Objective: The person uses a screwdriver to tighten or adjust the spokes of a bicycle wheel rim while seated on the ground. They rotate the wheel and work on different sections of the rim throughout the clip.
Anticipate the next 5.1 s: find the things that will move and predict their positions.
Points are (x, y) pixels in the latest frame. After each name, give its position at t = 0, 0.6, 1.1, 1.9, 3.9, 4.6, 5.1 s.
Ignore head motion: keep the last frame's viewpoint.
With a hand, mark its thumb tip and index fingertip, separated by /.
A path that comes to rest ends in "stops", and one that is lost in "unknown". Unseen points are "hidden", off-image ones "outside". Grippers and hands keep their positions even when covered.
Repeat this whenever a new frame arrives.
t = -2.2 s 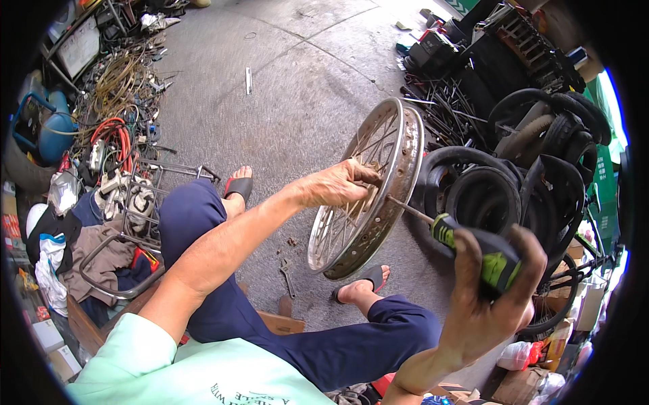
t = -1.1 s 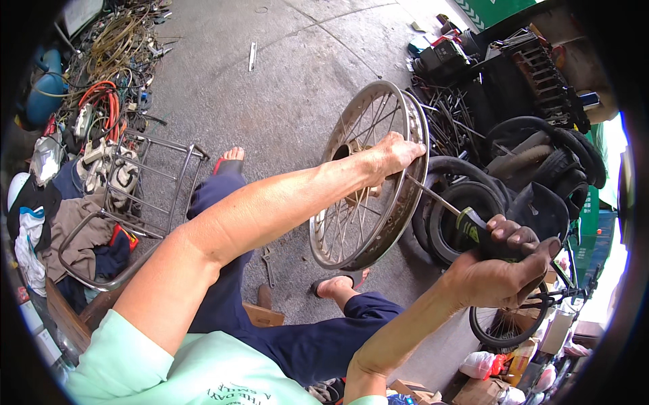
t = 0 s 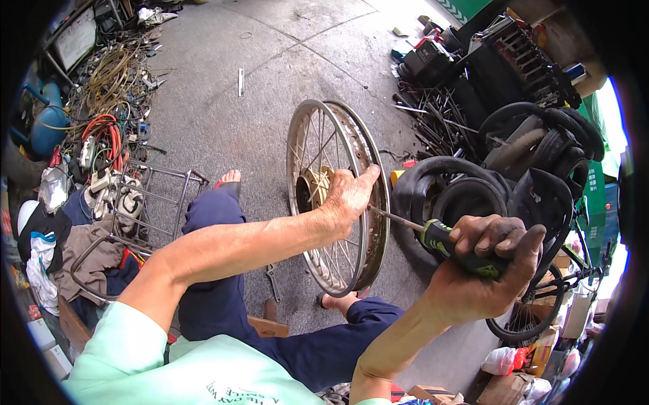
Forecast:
metal spoked wheel rim: (337, 194) (325, 187) (324, 184) (323, 181) (325, 189) stops
green and black screwdriver: (436, 237) (424, 207) (422, 208) (410, 180) (441, 266) (424, 277) (421, 267)
left hand: (378, 166)/(366, 183) (349, 146)/(345, 168) (351, 141)/(337, 155) (355, 137)/(350, 156) (352, 130)/(357, 142) stops
right hand: (540, 243)/(502, 243) (527, 225)/(495, 243) (530, 208)/(504, 214) (530, 170)/(493, 166) (542, 304)/(514, 308) (496, 343)/(479, 338) (504, 303)/(482, 310)

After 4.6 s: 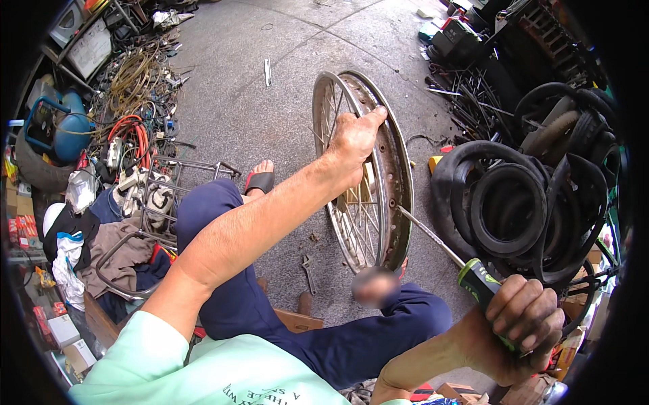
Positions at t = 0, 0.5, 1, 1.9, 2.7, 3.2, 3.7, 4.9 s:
metal spoked wheel rim: (362, 174) (361, 173) (362, 169) (345, 168) (350, 170) (349, 173) (350, 175) (345, 176)
green and black screwdriver: (471, 273) (468, 262) (468, 218) (452, 213) (475, 256) (469, 261) (464, 256) (458, 254)
left hand: (383, 111)/(389, 123) (386, 109)/(391, 121) (383, 107)/(388, 119) (378, 180)/(350, 157) (405, 234)/(401, 216) (405, 235)/(401, 218) (403, 239)/(397, 220) (401, 232)/(395, 214)
right hand: (541, 352)/(523, 345) (553, 305)/(530, 313) (587, 211)/(556, 206) (514, 194)/(522, 202) (488, 271)/(516, 284) (491, 297)/(510, 261) (487, 280)/(496, 246) (469, 285)/(494, 273)

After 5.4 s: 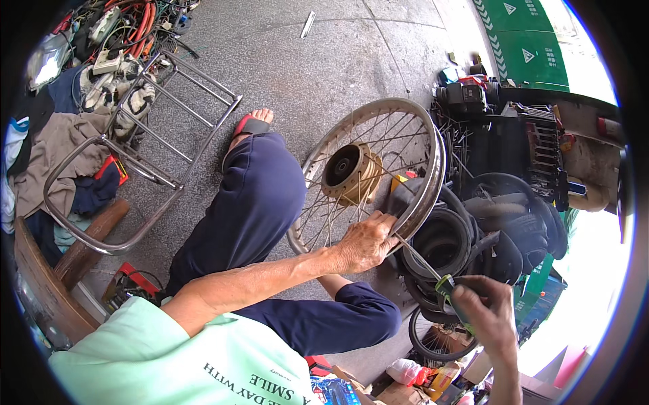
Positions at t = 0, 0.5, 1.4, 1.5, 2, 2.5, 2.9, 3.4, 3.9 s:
metal spoked wheel rim: (367, 178) (366, 178) (366, 179) (366, 178) (373, 178) (395, 190) (398, 189) (399, 190) (400, 195)
green and black screwdriver: (442, 282) (443, 278) (454, 269) (456, 269) (458, 257) (479, 253) (490, 253) (483, 249) (488, 258)
left hand: (395, 242)/(391, 226) (395, 239)/(391, 226) (398, 240)/(394, 225) (397, 238)/(394, 223) (387, 227)/(398, 197) (397, 203)/(412, 191) (394, 197)/(401, 184) (390, 207)/(414, 179) (392, 208)/(404, 197)
right hand: (452, 293)/(457, 287) (462, 294)/(465, 272) (471, 278)/(489, 261) (482, 273)/(491, 272) (489, 257)/(519, 247) (496, 244)/(510, 252) (499, 242)/(516, 247) (499, 246)/(515, 246) (496, 254)/(519, 249)

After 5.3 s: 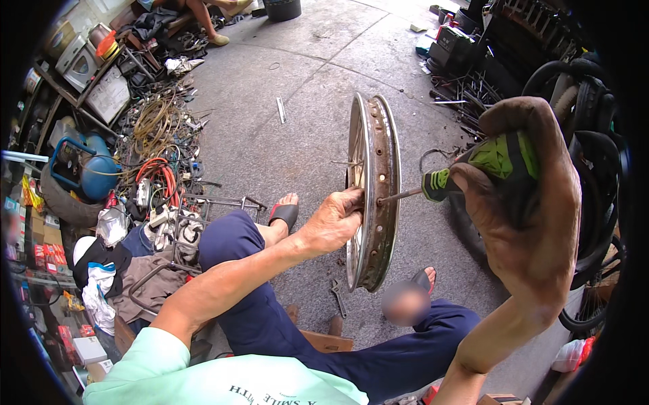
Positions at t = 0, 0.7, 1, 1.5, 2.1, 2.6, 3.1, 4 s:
green and black screwdriver: (442, 183) (445, 188) (439, 190) (447, 178) (439, 175) (441, 175) (443, 173) (444, 170)
left hand: (366, 212)/(383, 202) (372, 213)/(380, 208) (374, 209)/(382, 206) (375, 208)/(386, 198) (375, 206)/(386, 194) (377, 205)/(387, 194) (370, 195)/(367, 167) (377, 195)/(381, 178)
right hand: (457, 156)/(490, 123) (442, 152)/(489, 119) (448, 162)/(483, 120) (453, 142)/(486, 115) (459, 139)/(480, 98) (456, 159)/(486, 94) (476, 151)/(495, 103) (478, 162)/(497, 112)

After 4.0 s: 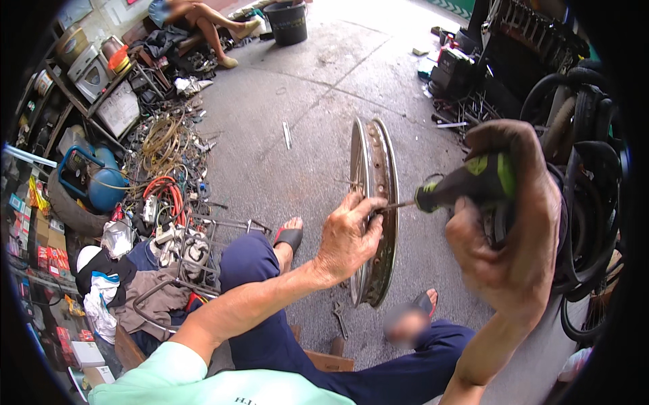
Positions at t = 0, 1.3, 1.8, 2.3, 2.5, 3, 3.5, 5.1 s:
metal spoked wheel rim: (374, 211) (373, 213) (375, 214) (375, 214) (373, 213) (374, 216) (370, 214) (374, 237)
green and black screwdriver: (433, 196) (453, 198) (436, 202) (440, 197) (441, 207) (419, 299) (400, 298) (400, 307)
left hand: (378, 219)/(382, 204) (375, 234)/(374, 199) (377, 224)/(381, 200) (381, 225)/(380, 217) (379, 225)/(378, 215) (391, 219)/(381, 214) (340, 225)/(335, 226) (367, 246)/(382, 247)
right hand: (466, 187)/(484, 139) (434, 194)/(481, 154) (462, 183)/(486, 154) (452, 171)/(487, 138) (492, 193)/(510, 151) (423, 245)/(435, 239) (390, 255)/(399, 253) (395, 250)/(395, 250)

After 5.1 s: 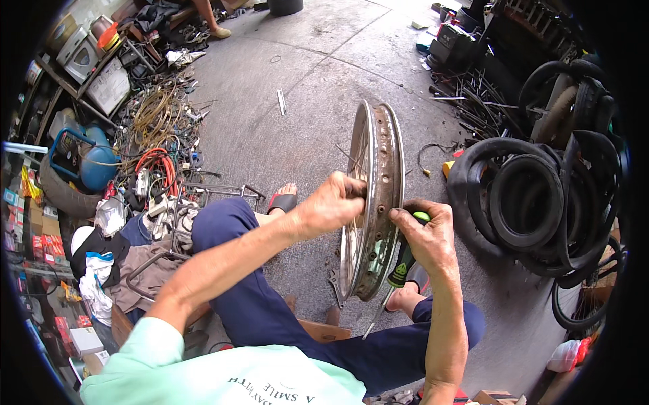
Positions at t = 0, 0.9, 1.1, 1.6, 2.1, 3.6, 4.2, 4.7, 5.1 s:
metal spoked wheel rim: (372, 198) (368, 186) (368, 187) (368, 187) (370, 186) (366, 190) (353, 188) (367, 193) (363, 188)
green and black screwdriver: (400, 271) (466, 166) (461, 169) (430, 146) (429, 137) (449, 182) (480, 239) (474, 249) (492, 242)
left hand: (365, 207)/(380, 209) (385, 182)/(386, 156) (384, 183)/(381, 154) (382, 183)/(386, 155) (379, 178)/(378, 156) (377, 198)/(371, 191) (403, 153)/(374, 183) (414, 172)/(410, 195) (421, 157)/(403, 191)
right hand: (394, 212)/(394, 213) (554, 123)/(539, 102) (550, 127)/(537, 104) (459, 90)/(493, 74) (435, 116)/(470, 71) (480, 181)/(519, 141) (496, 245)/(506, 247) (490, 279)/(501, 262) (494, 256)/(511, 267)

